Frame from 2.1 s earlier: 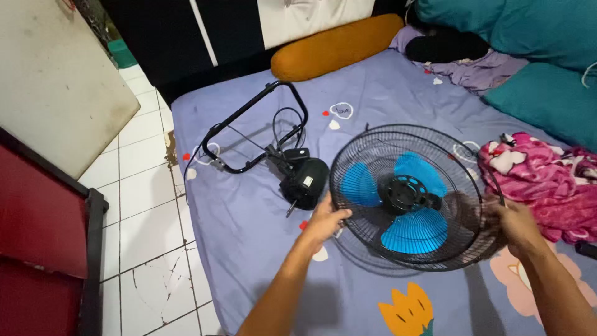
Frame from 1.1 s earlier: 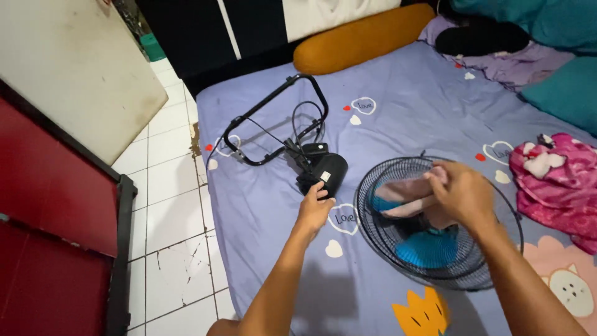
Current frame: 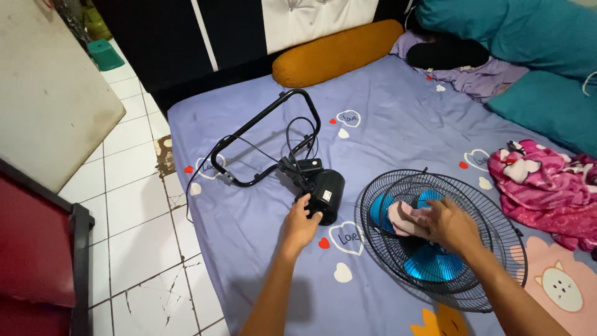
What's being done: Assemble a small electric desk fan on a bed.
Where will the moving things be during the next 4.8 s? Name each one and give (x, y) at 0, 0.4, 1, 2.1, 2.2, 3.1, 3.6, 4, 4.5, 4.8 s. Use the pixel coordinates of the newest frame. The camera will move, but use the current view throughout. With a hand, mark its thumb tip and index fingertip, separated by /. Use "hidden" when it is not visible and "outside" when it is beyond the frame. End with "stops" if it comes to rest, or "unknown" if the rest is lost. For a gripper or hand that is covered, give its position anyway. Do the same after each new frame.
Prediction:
pale pink cloth: (409, 218) (409, 217) (444, 245) stops
black fan motor on tubular stand: (321, 192) (324, 192) (328, 203) (337, 239) (338, 240) (367, 203) (384, 193) (391, 175) (344, 141) (302, 171)
black corded fan switch box: (309, 165) (309, 165) (309, 165) hidden hidden (344, 178) (194, 157) (251, 239) (262, 263) (221, 311)
left hand: (319, 213)/(307, 194) (321, 212)/(304, 194) (321, 194)/(310, 194) (335, 246)/(312, 239) (338, 243)/(316, 239) (275, 165)/(269, 164) (112, 131)/(106, 134) (208, 201)/(210, 192) (247, 228)/(245, 231) (276, 230)/(263, 207)
right hand: (424, 219)/(429, 202) (418, 228)/(422, 211) (349, 200)/(343, 205) (360, 239)/(342, 243) (364, 242)/(346, 244) (382, 211)/(396, 196) (401, 194)/(408, 187) (408, 169)/(403, 171) (335, 147)/(340, 121) (283, 179)/(303, 156)

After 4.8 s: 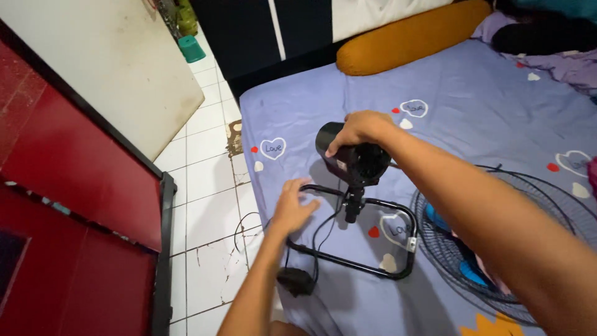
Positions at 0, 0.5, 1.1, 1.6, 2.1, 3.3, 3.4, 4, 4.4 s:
black fan motor on tubular stand: (353, 157) (367, 151) (364, 148) (361, 153) (361, 154) (352, 155) stops
left hand: (319, 204)/(310, 182) (327, 247)/(317, 221) (318, 230)/(305, 214) (313, 242)/(302, 225) (364, 192)/(352, 178) (349, 185)/(347, 179) (351, 184)/(346, 179) (355, 189)/(346, 181) (354, 190)/(347, 184)
right hand: (331, 155)/(353, 137) (364, 137)/(372, 122) (389, 136)/(401, 126) (344, 282)/(343, 255) (343, 283)/(342, 253) (361, 188)/(358, 189) (360, 187)/(357, 188) (390, 129)/(381, 137) (355, 161)/(364, 130)

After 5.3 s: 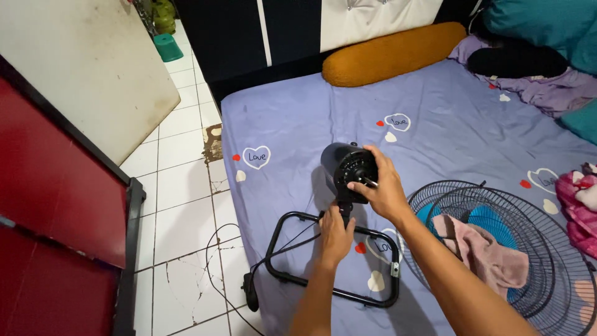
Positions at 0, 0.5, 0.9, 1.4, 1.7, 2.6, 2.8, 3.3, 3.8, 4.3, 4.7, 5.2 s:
black fan motor on tubular stand: (349, 174) (346, 175) (345, 173) (348, 171) (347, 172) (353, 169) (358, 168) (370, 171) (377, 167) (377, 167) (348, 169) (358, 172)
black corded fan switch box: (250, 291) (250, 291) (250, 291) (250, 291) (264, 286) (311, 269) (325, 256) (367, 225) (353, 182) (336, 136) (338, 122) (318, 119)
left hand: (354, 220)/(339, 201) (352, 213)/(337, 198) (347, 208)/(341, 198) (342, 219)/(336, 198) (293, 234)/(288, 235) (334, 191)/(334, 183) (347, 181)/(345, 173) (350, 183)/(351, 180) (297, 190)/(294, 183) (337, 167)/(326, 163) (295, 220)/(287, 206) (301, 272)/(293, 242)
right hand: (350, 187)/(366, 146) (349, 185)/(365, 143) (361, 215)/(387, 182) (354, 302)/(354, 273) (355, 304)/(348, 280) (326, 287)/(337, 253) (316, 278)/(341, 237) (370, 240)/(371, 221) (355, 185)/(350, 180) (331, 134)/(331, 142) (339, 119)/(338, 124) (324, 109)/(322, 119)

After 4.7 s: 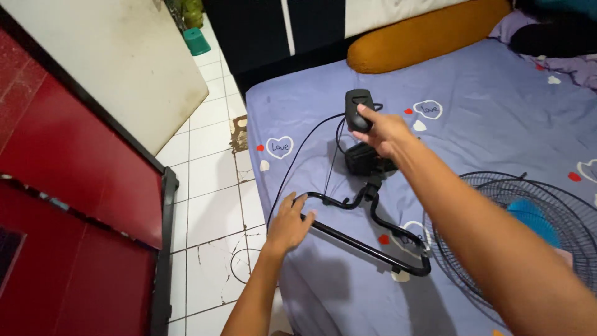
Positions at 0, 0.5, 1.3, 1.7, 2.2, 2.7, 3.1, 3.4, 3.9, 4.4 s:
black fan motor on tubular stand: (369, 161) (380, 163) (375, 164) (376, 162) (381, 162) (382, 167) (332, 162) stops
black corded fan switch box: (359, 110) (336, 108) (387, 109) (342, 192) (367, 264) (367, 273) (394, 267) (409, 256) (403, 232) (403, 238)
left hand: (313, 212)/(306, 197) (319, 263)/(312, 233) (323, 270)/(307, 228) (323, 270)/(300, 229) (329, 280)/(308, 242) (393, 215)/(372, 197) (351, 202)/(338, 195) (348, 202)/(334, 197) stops
right hand: (361, 107)/(360, 113) (345, 97)/(343, 108) (396, 98)/(392, 106) (355, 191)/(350, 193) (356, 271)/(378, 258) (354, 283)/(375, 265) (380, 271)/(404, 261) (396, 258)/(422, 262) (393, 230)/(415, 243) (395, 237)/(409, 253)

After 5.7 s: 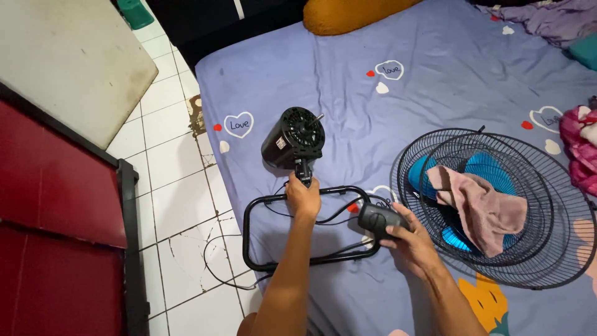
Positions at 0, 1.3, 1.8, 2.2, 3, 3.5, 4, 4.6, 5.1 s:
black fan motor on tubular stand: (294, 141) (277, 139) stops
black corded fan switch box: (382, 220) (362, 183) (359, 185) (358, 181) (356, 181) (359, 186) (361, 182) stops
left hand: (314, 177)/(298, 174) (304, 170)/(286, 164) (304, 169)/(288, 163) (303, 170)/(287, 164) (304, 170)/(290, 164) stops
right hand: (390, 228)/(392, 206) (353, 187)/(368, 172) (350, 188)/(359, 183) (349, 183)/(359, 175) (346, 181)/(359, 175) (349, 187)/(359, 182) (350, 182)/(358, 180) (355, 185)/(362, 184) (354, 178)/(360, 179)

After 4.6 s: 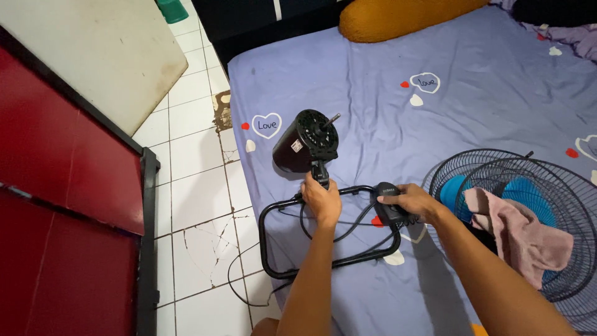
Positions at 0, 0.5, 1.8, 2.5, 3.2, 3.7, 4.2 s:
right hand: (380, 199)/(386, 198) (379, 191)/(385, 192) (371, 216)/(394, 184) (375, 225)/(394, 201) (378, 201)/(383, 202) (374, 198)/(380, 191) (371, 206)/(388, 191)

